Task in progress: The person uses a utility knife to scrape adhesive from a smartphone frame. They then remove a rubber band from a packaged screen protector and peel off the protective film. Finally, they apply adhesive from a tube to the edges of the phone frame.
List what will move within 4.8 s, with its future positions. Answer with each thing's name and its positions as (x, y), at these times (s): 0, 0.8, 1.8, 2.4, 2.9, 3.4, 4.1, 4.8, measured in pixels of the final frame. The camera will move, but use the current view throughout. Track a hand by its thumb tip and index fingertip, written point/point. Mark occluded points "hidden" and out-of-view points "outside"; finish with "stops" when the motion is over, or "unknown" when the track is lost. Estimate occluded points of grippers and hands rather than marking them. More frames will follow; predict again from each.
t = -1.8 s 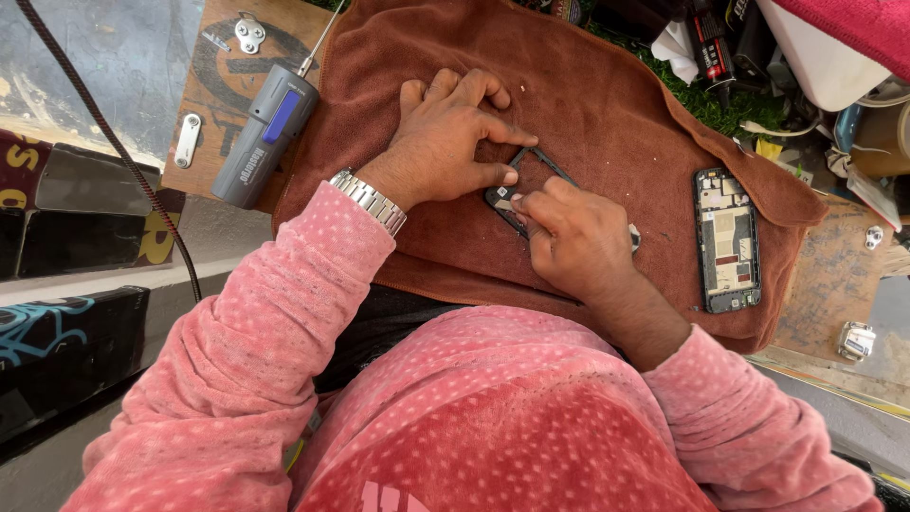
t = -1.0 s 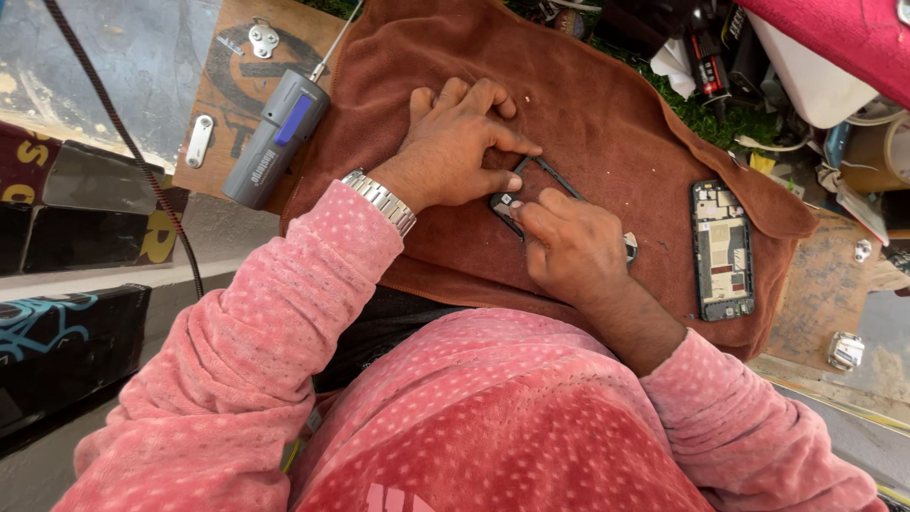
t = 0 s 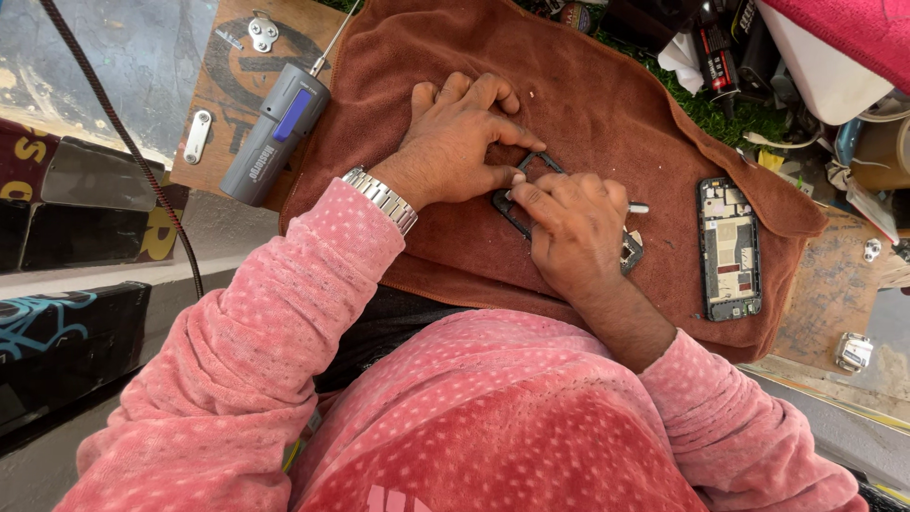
silver utility knife: (580, 201) (580, 188) (578, 183) (577, 179) (577, 179) (571, 180) (576, 182) (609, 184)
right hand: (538, 206)/(513, 190) (517, 210)/(512, 197) (519, 193)/(508, 193) (522, 198)/(510, 196) (517, 210)/(507, 208) (514, 202)/(505, 198) (523, 206)/(512, 202) (562, 212)/(552, 205)

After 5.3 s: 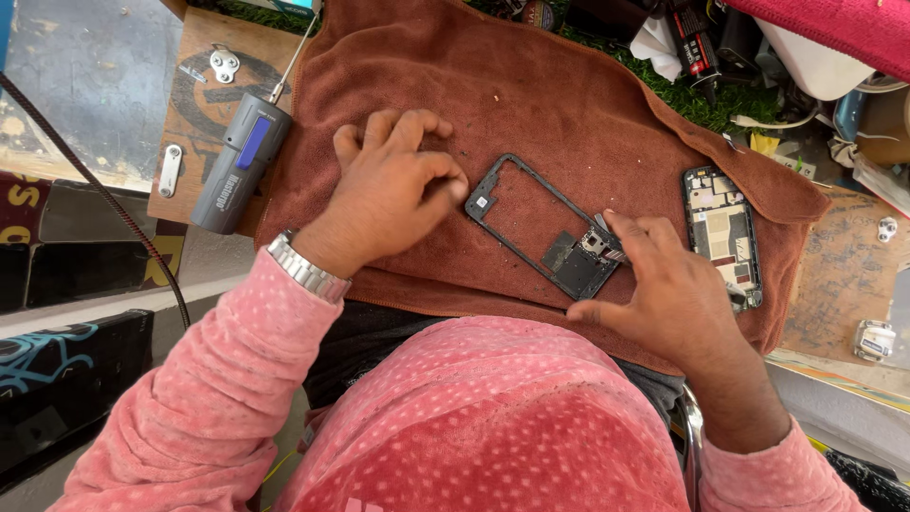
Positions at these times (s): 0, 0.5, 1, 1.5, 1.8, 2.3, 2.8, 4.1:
black smartphone frame: (545, 228) (541, 222) (537, 224) (531, 224) stops
silver utility knife: (647, 262) (656, 282) (583, 186) (539, 195) (530, 194) (530, 192) (531, 217) (548, 176)
left hand: (461, 196)/(453, 189) (508, 138)/(505, 139) (503, 153)/(494, 150) (504, 157)/(485, 150) stops
right hand: (570, 314)/(611, 212) (581, 264)/(599, 216) (546, 184)/(524, 154) (520, 186)/(516, 180) (512, 184)/(511, 181) (510, 179)/(513, 176) (512, 206)/(514, 203) (521, 177)/(500, 158)

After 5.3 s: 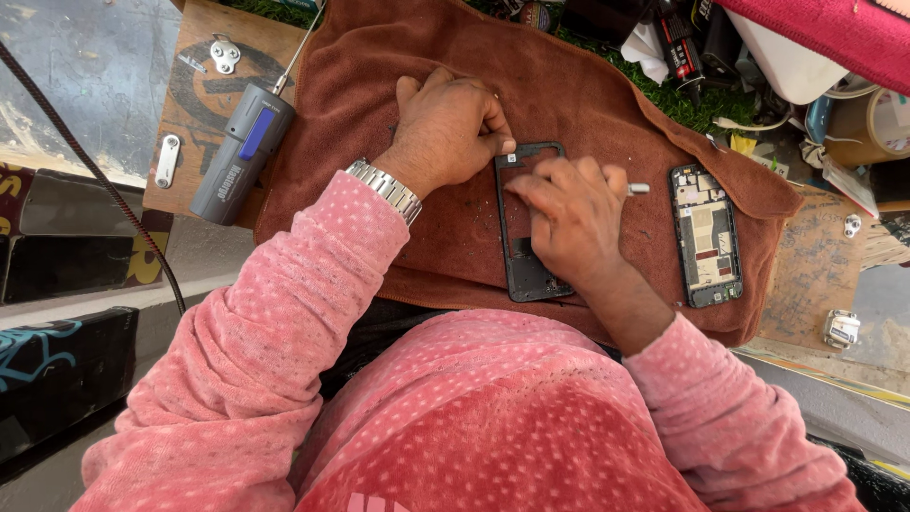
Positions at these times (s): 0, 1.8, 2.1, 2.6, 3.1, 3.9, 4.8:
black smartphone frame: (535, 220) (593, 285) stops
silver utility knife: (580, 188) (666, 217) stops
smartphone with printed screen film and rubber bands: hidden hidden (807, 294) (609, 253) (573, 229) (571, 203) (591, 198)
left hand: (510, 150)/(494, 147) outside (812, 298)/outside (661, 229)/(643, 182) (618, 203)/(619, 123) (626, 179)/(606, 89) (527, 105)/(648, 153)
right hand: (535, 196)/(513, 188) (690, 217)/(727, 186) (908, 310)/(711, 282) (619, 307)/(580, 271) (620, 259)/(592, 249) (626, 229)/(586, 216) (587, 291)/(597, 190)

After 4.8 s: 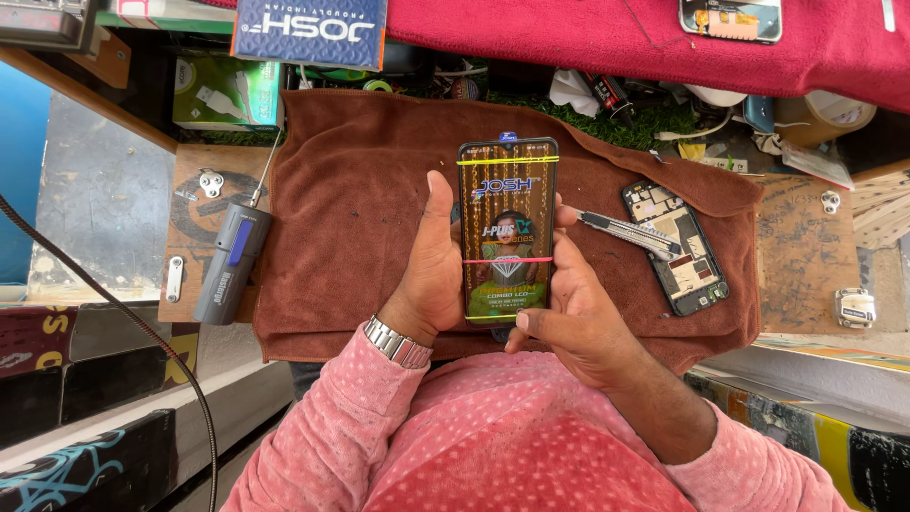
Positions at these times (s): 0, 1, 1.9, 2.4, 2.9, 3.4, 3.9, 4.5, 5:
smartphone with printed screen film and rubber bands: (508, 232) (469, 204) (459, 198) (459, 201) (478, 204) (468, 200) (461, 199) (449, 191) (444, 190)
left hand: (425, 170)/(546, 182) (389, 157)/(498, 155) (378, 154)/(489, 148) (378, 155)/(492, 150) (411, 167)/(508, 161) (400, 168)/(497, 151) (394, 165)/(492, 150) (376, 165)/(477, 142) (369, 163)/(470, 138)
right hand: (522, 317)/(521, 221) (482, 306)/(491, 279) (491, 300)/(500, 279) (489, 299)/(501, 275) (460, 332)/(474, 258) (472, 316)/(509, 246) (461, 331)/(478, 266) (460, 338)/(471, 275) (453, 346)/(460, 279)

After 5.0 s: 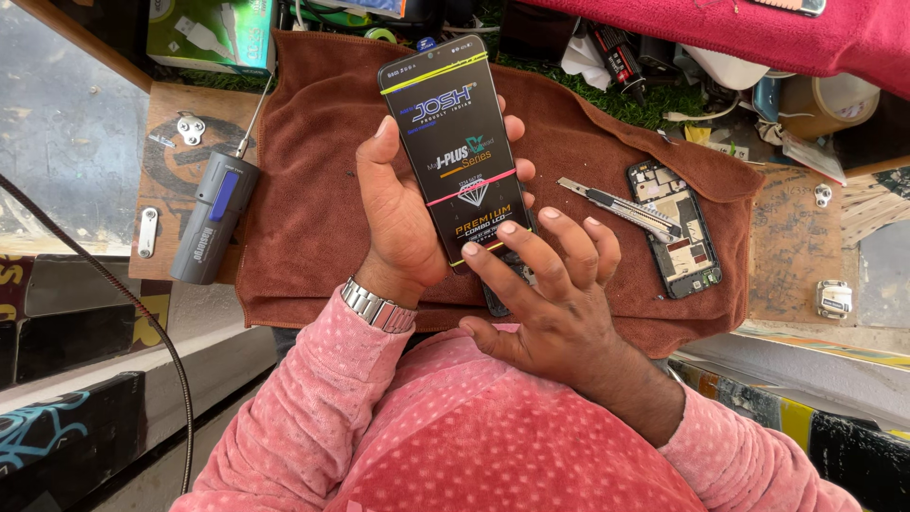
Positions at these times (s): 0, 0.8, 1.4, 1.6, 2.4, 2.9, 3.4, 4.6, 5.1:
smartphone with printed screen film and rubber bands: (458, 154) (457, 155) (488, 178) (507, 194) (519, 204) (516, 201) (499, 184) (520, 205) (524, 211)
left hand: (378, 117)/(490, 98) (387, 117)/(488, 98) (417, 126)/(526, 131) (445, 141)/(549, 150) (466, 152)/(549, 156) (462, 147)/(555, 156) (436, 128)/(535, 134) (470, 149)/(552, 166) (479, 157)/(560, 176)
right hand: (456, 321)/(469, 251) (505, 278)/(514, 241) (504, 281)/(525, 244) (495, 273)/(539, 194) (505, 254)/(571, 165) (512, 255)/(578, 182) (518, 253)/(555, 197) (530, 266)/(549, 234) (527, 259)/(566, 202)

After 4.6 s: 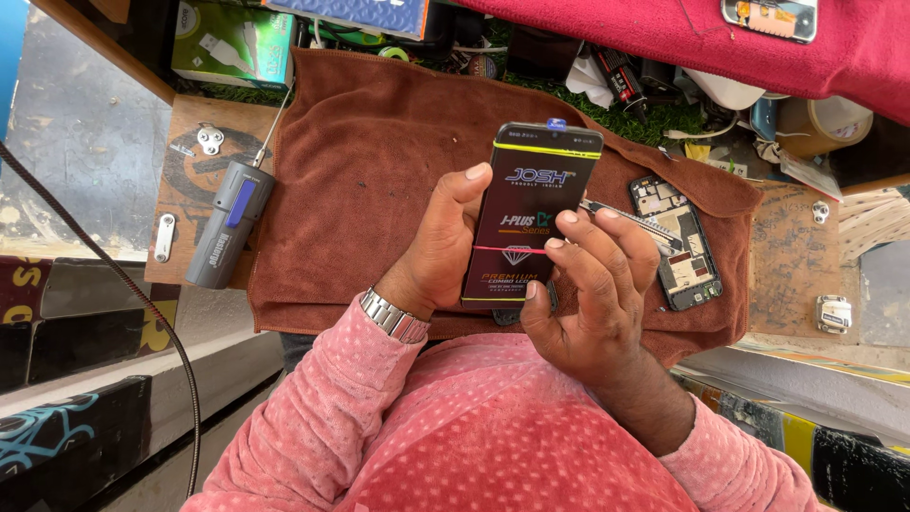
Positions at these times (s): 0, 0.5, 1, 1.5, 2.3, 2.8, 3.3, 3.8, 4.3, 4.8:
smartphone with printed screen film and rubber bands: (526, 216) (529, 223) (532, 224) (533, 225) (538, 233) (538, 233) (519, 205) (506, 192) stops
left hand: (478, 162)/(557, 179) (487, 169)/(564, 189) (495, 171)/(572, 190) (495, 171)/(571, 187) (506, 184)/(570, 196) (507, 182)/(580, 196) (468, 152)/(560, 165) (444, 142)/(540, 149) stops
right hand: (535, 276)/(554, 245) (533, 269)/(571, 214) (530, 269)/(581, 198) (528, 271)/(575, 195) (522, 265)/(580, 186) (542, 260)/(607, 192) (523, 282)/(546, 237) (483, 314)/(484, 265) (491, 307)/(501, 265) (508, 305)/(517, 263)

